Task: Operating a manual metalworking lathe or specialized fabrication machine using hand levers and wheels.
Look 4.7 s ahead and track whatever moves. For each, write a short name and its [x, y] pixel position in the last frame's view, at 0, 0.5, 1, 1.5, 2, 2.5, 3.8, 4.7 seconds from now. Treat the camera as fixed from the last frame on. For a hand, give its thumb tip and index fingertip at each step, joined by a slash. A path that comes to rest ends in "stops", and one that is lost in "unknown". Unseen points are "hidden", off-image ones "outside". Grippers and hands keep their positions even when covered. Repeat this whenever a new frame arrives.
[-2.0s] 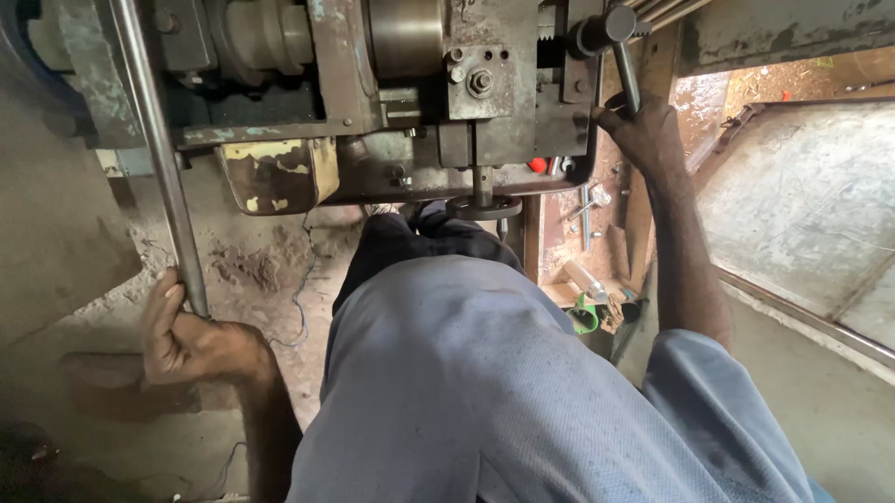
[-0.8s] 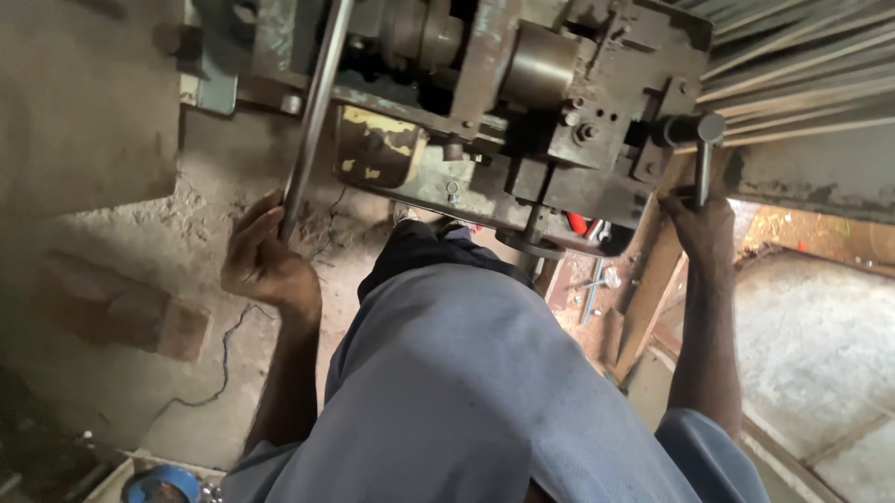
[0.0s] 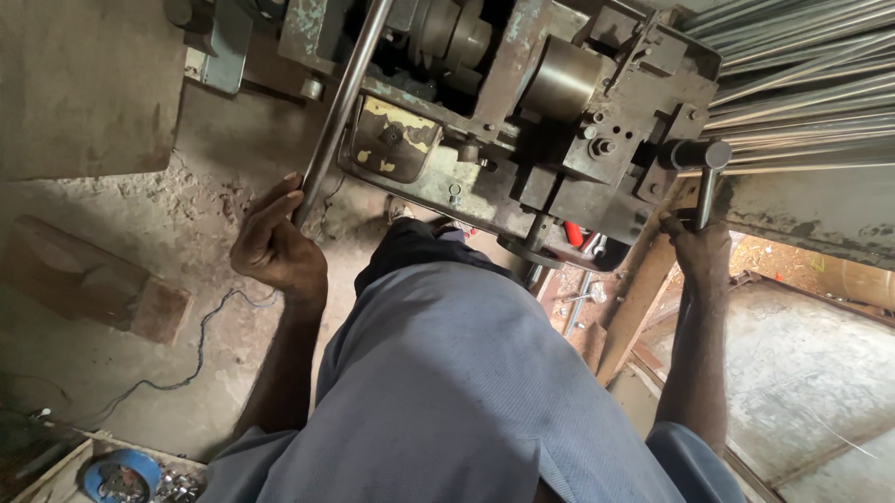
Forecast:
long steel lever: [343, 105] [346, 110] [360, 97] [365, 93] [360, 94] [357, 94] [348, 90] [363, 49]
dark metal handwheel: [530, 251] [530, 251] [530, 251] [530, 251] [530, 251] [530, 251] [512, 271] [506, 275]
left hand: [273, 207]/[295, 195] [276, 206]/[297, 196] [292, 209]/[312, 198] [296, 235]/[324, 224] [296, 235]/[322, 220] [288, 233]/[314, 218] [278, 233]/[298, 213] [294, 234]/[319, 232]
right hand: [664, 215]/[673, 218] [662, 223]/[671, 221] [666, 236]/[674, 237] [660, 237]/[672, 244] [659, 237]/[670, 244] [657, 236]/[672, 246] [511, 306]/[528, 302] [467, 285]/[474, 274]

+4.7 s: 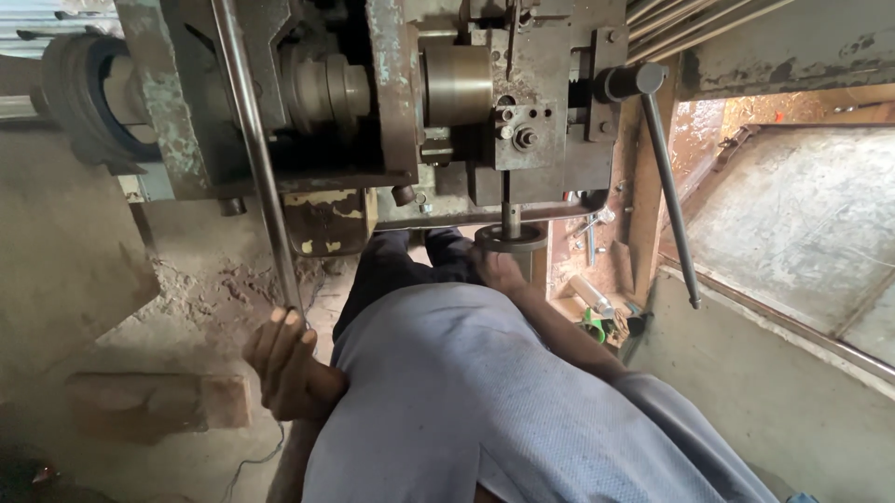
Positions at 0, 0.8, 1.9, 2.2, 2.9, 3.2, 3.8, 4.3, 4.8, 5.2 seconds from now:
long steel lever: [259, 156] [292, 163] [206, 172] [164, 153] [124, 125] [129, 130] [133, 139] [133, 141] [148, 148] [157, 154]
left hand: [295, 349]/[315, 333] [416, 338]/[418, 324] [224, 352]/[117, 379] [124, 356]/[45, 353] [103, 335]/outside [96, 327]/outside [56, 337]/outside [44, 340]/outside [50, 347]/[0, 326] [34, 357]/outside
right hand: [480, 263]/[481, 249] [482, 240]/[486, 238] [481, 244]/[477, 235] [481, 241]/[475, 236] [454, 254]/[450, 247] [524, 253]/[526, 259] [513, 254]/[519, 242] [526, 253]/[520, 259] [496, 256]/[491, 274] [546, 239]/[513, 262]

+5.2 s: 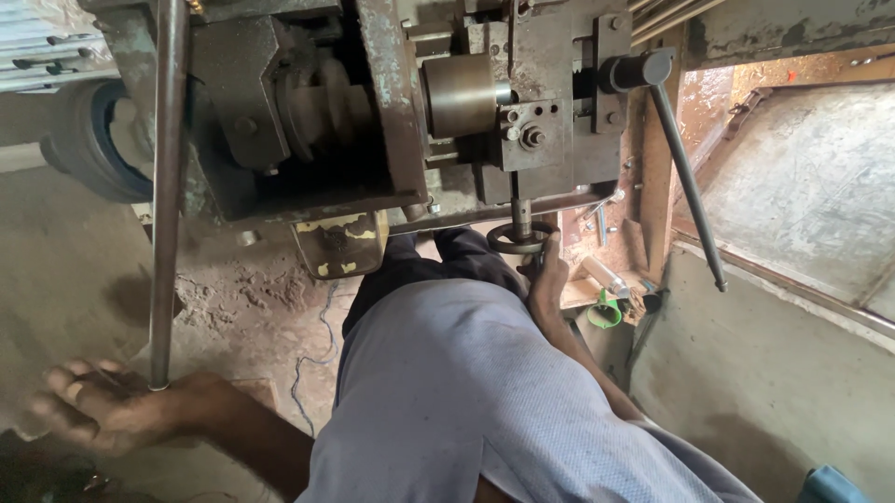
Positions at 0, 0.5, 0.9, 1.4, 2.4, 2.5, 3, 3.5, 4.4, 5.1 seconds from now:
long steel lever: [166, 193] [155, 184] [147, 181] [46, 215] [184, 141] [184, 142] [152, 166] [160, 171] [139, 182] [142, 182]
dark metal handwheel: [523, 238] [520, 235] [516, 234] [476, 230] [541, 232] [536, 235] [515, 229] [509, 225] [515, 232] [516, 234]
left hand: [84, 406]/[45, 389] [111, 381]/[64, 379] [71, 393]/[25, 384] [103, 395]/[52, 382] [126, 352]/[85, 323] [104, 358]/[55, 329] [114, 363]/[52, 379] [135, 365]/[92, 374] [125, 386]/[42, 378] [96, 370]/[52, 377]
right hand: [560, 237]/[528, 259] [569, 227]/[539, 233] [574, 222]/[535, 245] [525, 212]/[510, 224] [548, 235]/[529, 257] [501, 240]/[505, 234] [488, 247]/[486, 242] [516, 233]/[521, 219] [522, 238]/[512, 258] [578, 224]/[544, 254]

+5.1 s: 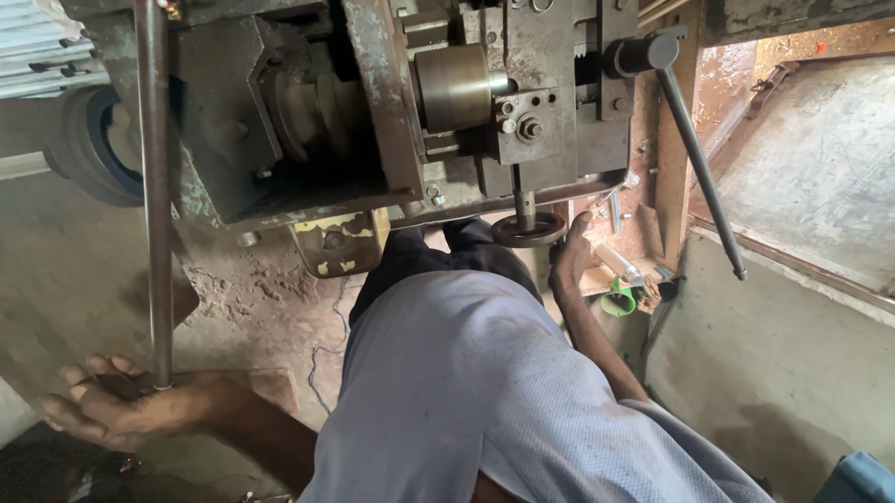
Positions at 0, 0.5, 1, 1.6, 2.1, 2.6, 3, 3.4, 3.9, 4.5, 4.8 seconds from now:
left hand: [121, 374]/[81, 382] [128, 388]/[83, 376] [130, 395]/[83, 379] [149, 368]/[86, 388] [132, 376]/[73, 391] [82, 415]/[38, 390] [93, 417]/[55, 389] [100, 425]/[70, 381] [124, 392]/[72, 399] [143, 369]/[71, 407] [140, 368]/[92, 405]
right hand: [590, 218]/[557, 249] [590, 210]/[549, 235] [505, 243]/[508, 244] [513, 243]/[506, 231] [492, 259]/[491, 259] [509, 254]/[504, 267] [585, 218]/[547, 226] [586, 214]/[546, 228] [535, 228]/[520, 239] [504, 245]/[498, 242] [519, 234]/[514, 224]

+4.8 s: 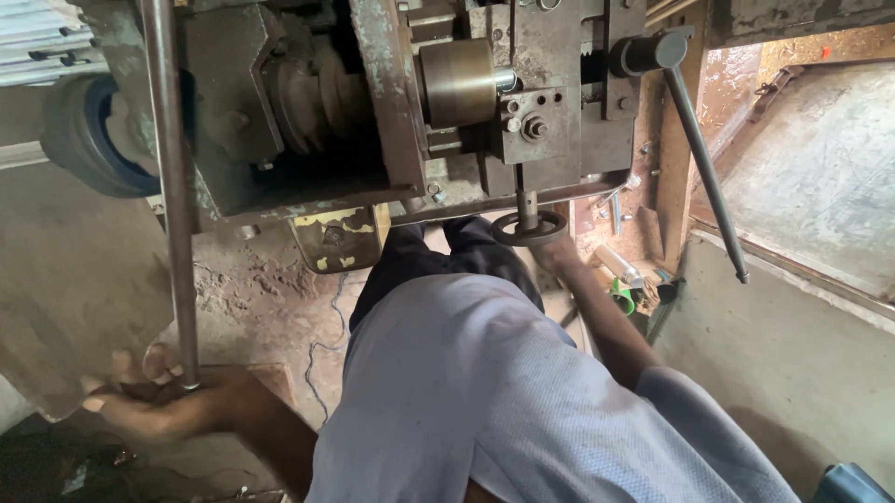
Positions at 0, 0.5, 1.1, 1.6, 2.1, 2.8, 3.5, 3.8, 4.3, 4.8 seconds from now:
long steel lever: [173, 190] [153, 186] [156, 192] [159, 192] [162, 189] [174, 191] [157, 194] stops
left hand: [142, 361]/[94, 398] [147, 405]/[63, 393] [112, 421]/[61, 380] [104, 418]/[51, 383] [133, 359]/[80, 389] [130, 367]/[93, 394] [150, 355]/[102, 420] [137, 381]/[76, 378] [135, 390]/[82, 381] [133, 367]/[83, 388]
right hand: [524, 232]/[520, 223] [524, 234]/[521, 230] [588, 218]/[551, 238] [590, 215]/[550, 227] [503, 230]/[506, 236] [512, 233]/[514, 227] [546, 234]/[535, 241] [591, 219]/[552, 226] [590, 217]/[554, 244] [553, 236]/[544, 234]

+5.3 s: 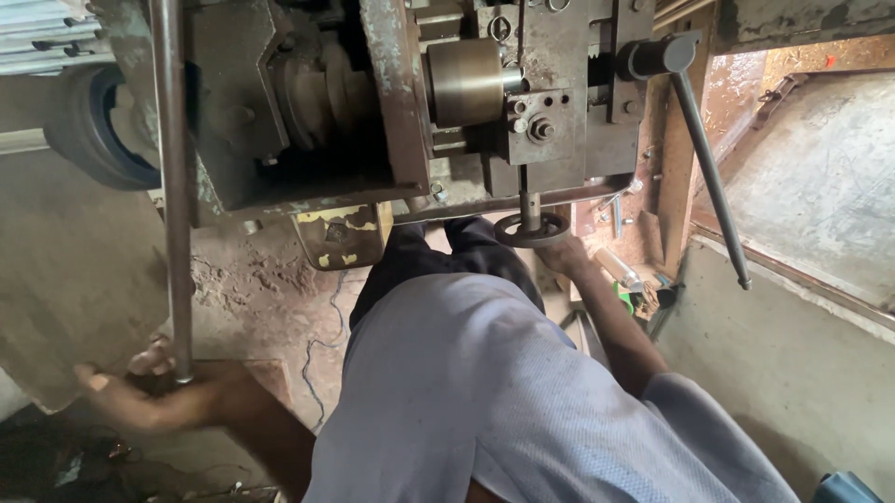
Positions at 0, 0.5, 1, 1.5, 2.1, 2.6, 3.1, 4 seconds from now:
left hand: [142, 352]/[93, 390] [124, 372]/[77, 392] [111, 363]/[79, 376] [123, 356]/[83, 376] [124, 356]/[81, 380] [145, 353]/[99, 390] [127, 376]/[80, 391] [114, 380]/[77, 371]
right hand: [527, 236]/[516, 229] [518, 242]/[514, 231] [592, 222]/[552, 230] [595, 216]/[556, 230] [555, 247]/[546, 252] [520, 243]/[513, 235] [501, 251]/[501, 247] [591, 219]/[552, 234]

